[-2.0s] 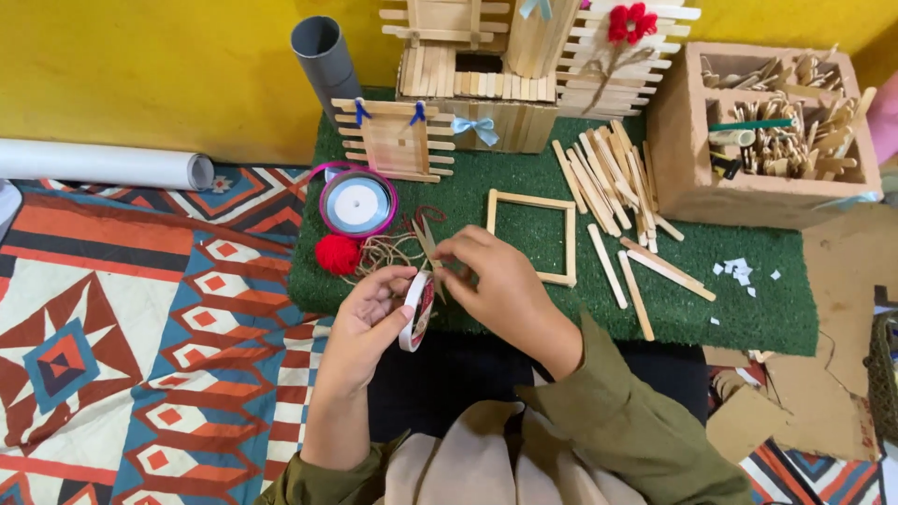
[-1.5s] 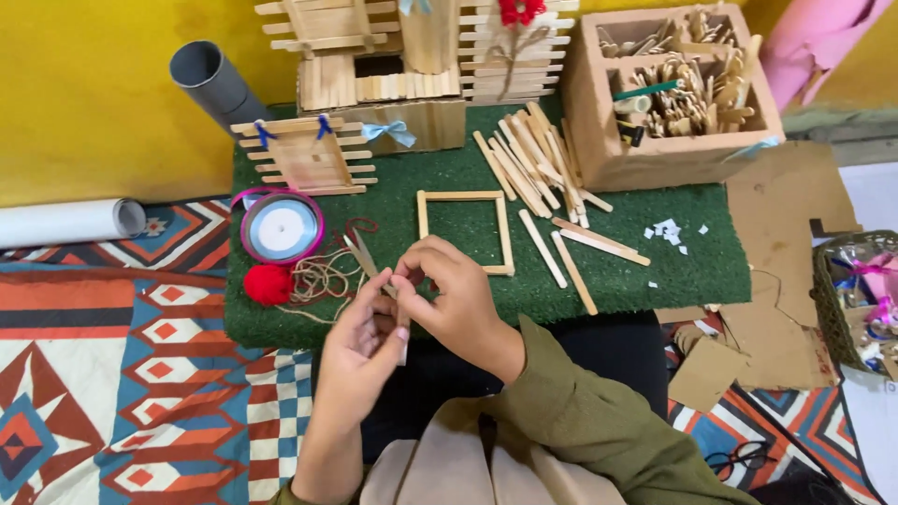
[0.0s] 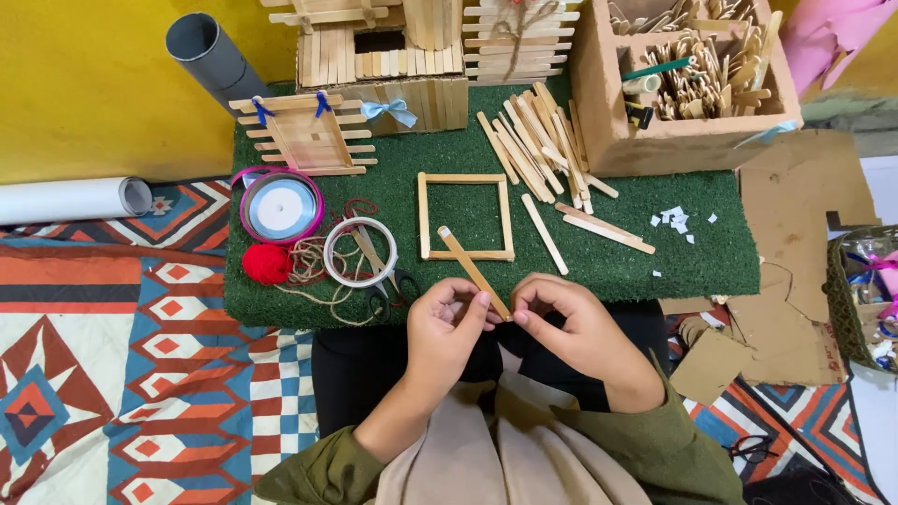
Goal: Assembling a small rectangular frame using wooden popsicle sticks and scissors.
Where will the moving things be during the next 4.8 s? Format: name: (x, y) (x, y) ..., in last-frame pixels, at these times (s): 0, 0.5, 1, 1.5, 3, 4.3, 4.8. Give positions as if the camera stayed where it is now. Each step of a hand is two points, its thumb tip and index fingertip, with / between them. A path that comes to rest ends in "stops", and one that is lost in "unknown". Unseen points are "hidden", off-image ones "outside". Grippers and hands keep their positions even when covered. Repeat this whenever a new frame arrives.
wooden popsicle stick: (474, 274) (479, 270) (473, 277) (462, 303) (478, 421) (478, 362) (483, 363)
left hand: (486, 294)/(485, 297) (499, 298)/(491, 293) (501, 306)/(497, 300) (491, 329)/(495, 323) (511, 367)/(518, 374) (501, 344)/(525, 337) (500, 343)/(526, 336)
right hand: (514, 312)/(518, 319) (512, 309)/(515, 316) (508, 326)/(513, 309) (503, 336)/(508, 326) (526, 354)/(523, 345) (526, 302)/(529, 311) (533, 307)/(533, 322)

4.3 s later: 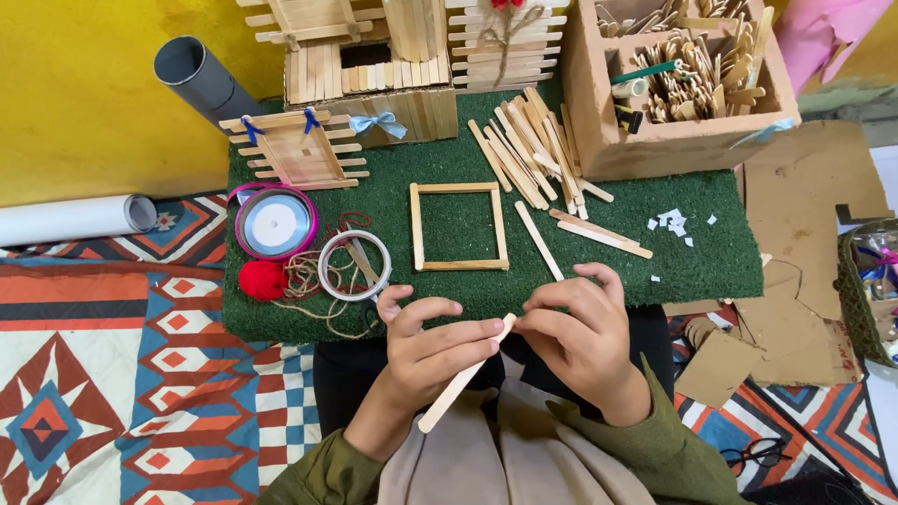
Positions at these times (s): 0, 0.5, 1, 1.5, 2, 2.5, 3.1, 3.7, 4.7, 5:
wooden popsicle stick: (466, 373) (471, 373) (474, 374) (465, 369) (472, 378) (481, 377) (470, 385) (466, 379) (463, 272) (493, 286)
left hand: (485, 356)/(511, 348) (483, 355)/(511, 346) (487, 354)/(509, 355) (491, 339)/(508, 336) (486, 355)/(512, 349) (493, 349)/(512, 353) (486, 356)/(510, 356) (477, 359)/(507, 358) (478, 296)/(484, 281) (504, 312)/(514, 302)
right hand: (514, 312)/(517, 321) (521, 317)/(522, 331) (524, 317)/(529, 326) (518, 311)/(510, 313) (509, 311)/(515, 311) (505, 320)/(519, 324) (503, 328)/(515, 326) (506, 324)/(514, 323) (689, 250)/(680, 234) (662, 247)/(643, 237)

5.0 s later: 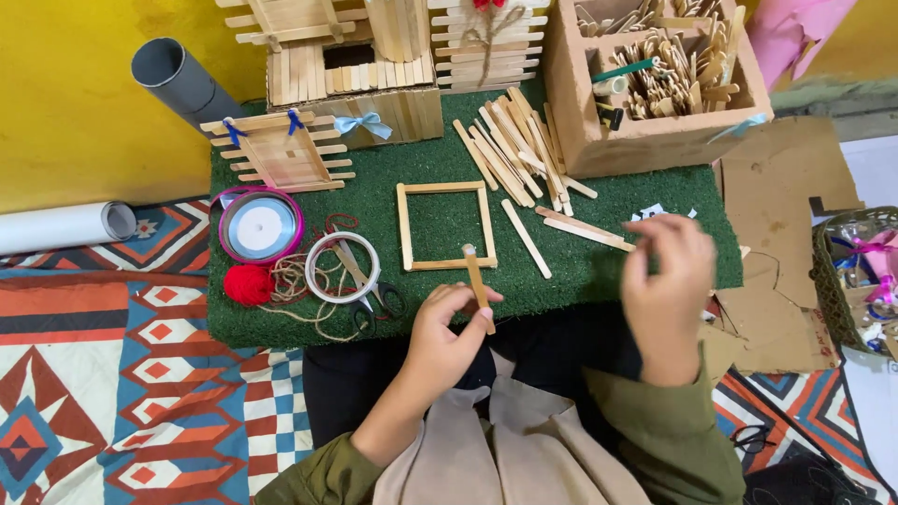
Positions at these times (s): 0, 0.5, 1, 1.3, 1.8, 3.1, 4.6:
wooden popsicle stick: (478, 286) (504, 329) (506, 336) (505, 341) (481, 337) (505, 325) (515, 322)
left hand: (490, 312)/(500, 302) (502, 318)/(516, 323) (494, 315)/(519, 323) (494, 327)/(515, 323) (467, 311)/(481, 301) (495, 357)/(490, 370) (520, 332)/(504, 345)
right hand: (643, 243)/(625, 234) (514, 335)/(508, 333) (517, 344)/(516, 344) (520, 361)/(525, 356) (508, 372)/(511, 376) (506, 374)/(544, 386) (510, 359)/(562, 392)

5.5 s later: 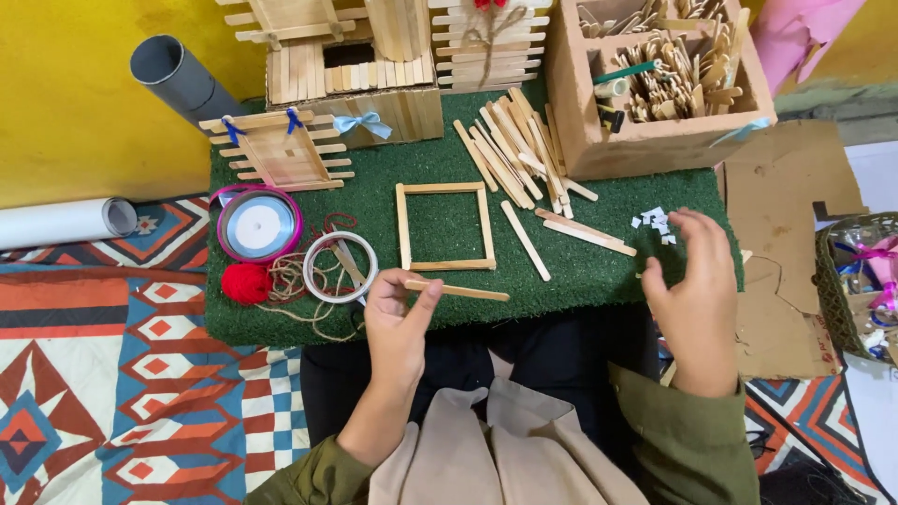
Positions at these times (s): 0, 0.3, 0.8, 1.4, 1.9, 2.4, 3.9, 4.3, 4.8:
square popsicle stick frame: (445, 226) (445, 226) (445, 226) (463, 263) (465, 265) (464, 266) (470, 266) (460, 262) (460, 258)
wooden popsicle stick: (456, 290) (500, 362) (565, 321) (489, 228) (488, 228) (487, 232) (496, 234) (492, 232) (490, 237)
left hand: (436, 290)/(417, 284) (504, 373)/(485, 354) (429, 275)/(427, 265) (465, 233)/(450, 211) (461, 226)/(457, 212) (460, 225)/(460, 200) (460, 218)/(463, 209) (459, 211)/(463, 193) (455, 204)/(462, 192)
right hand: (656, 269)/(670, 219) (526, 384)/(517, 369) (572, 333)/(567, 319) (506, 248)/(507, 238) (495, 242)/(496, 232) (494, 240)/(493, 232) (534, 258)/(534, 261) (527, 267)/(522, 264) (516, 284)/(523, 258)

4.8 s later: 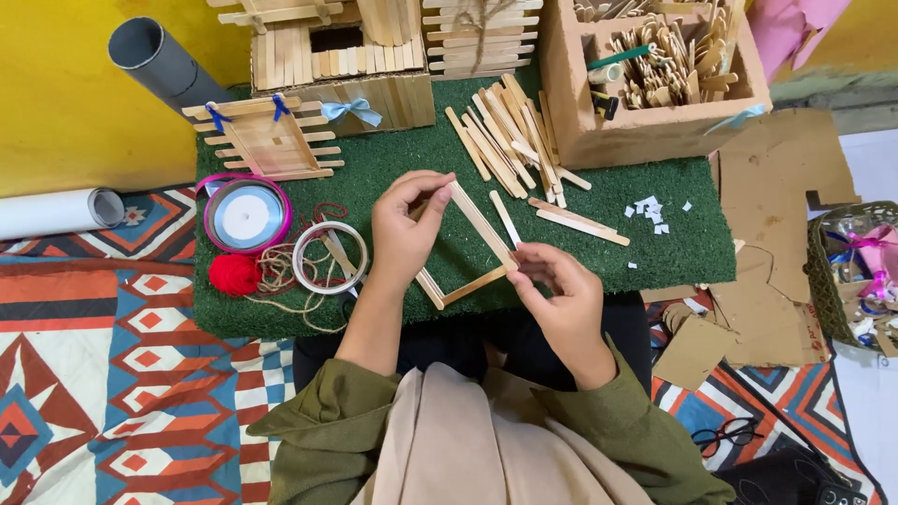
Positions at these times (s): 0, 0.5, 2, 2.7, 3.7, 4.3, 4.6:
square popsicle stick frame: (452, 245) (454, 252) (460, 246) (448, 258) (435, 251) stops
wooden popsicle stick: (483, 224) (480, 242) stops
left hand: (448, 190)/(455, 178) (452, 198)/(451, 164) (437, 208)/(450, 154) (462, 312)/(402, 239) (428, 309)/(389, 210) (422, 312)/(387, 213) (429, 312)/(400, 217)
right hand: (509, 272)/(517, 246) (513, 296)/(513, 257) (511, 280)/(518, 265) (504, 274)/(517, 273) (478, 287)/(477, 260) stops

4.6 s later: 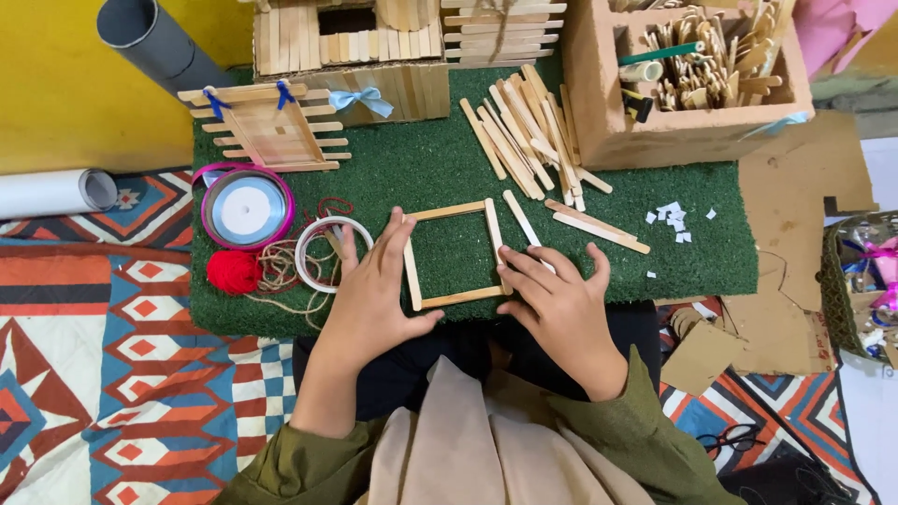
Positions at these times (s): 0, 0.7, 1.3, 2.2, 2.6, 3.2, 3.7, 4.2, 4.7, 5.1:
wooden popsicle stick: (525, 224) (535, 229) (502, 294) (504, 293) (502, 307) (495, 299) (499, 310) (499, 305) (494, 293) (477, 291)
left hand: (439, 316)/(412, 217) (437, 300)/(422, 214) (501, 299)/(489, 253) (498, 292)/(494, 269) (490, 305)/(488, 288) (483, 285)/(479, 280) (491, 286)/(483, 283) (491, 290)/(496, 279) (477, 279)/(477, 263) (453, 273)/(452, 268)
right hand: (493, 300)/(497, 266) (575, 262)/(571, 265) (562, 310)/(564, 312) (536, 316)/(527, 300) (529, 323)/(515, 315) (525, 324)/(511, 318) (514, 329)/(498, 324) (527, 328)/(506, 327) (533, 320)/(515, 315) (524, 316)/(515, 308)

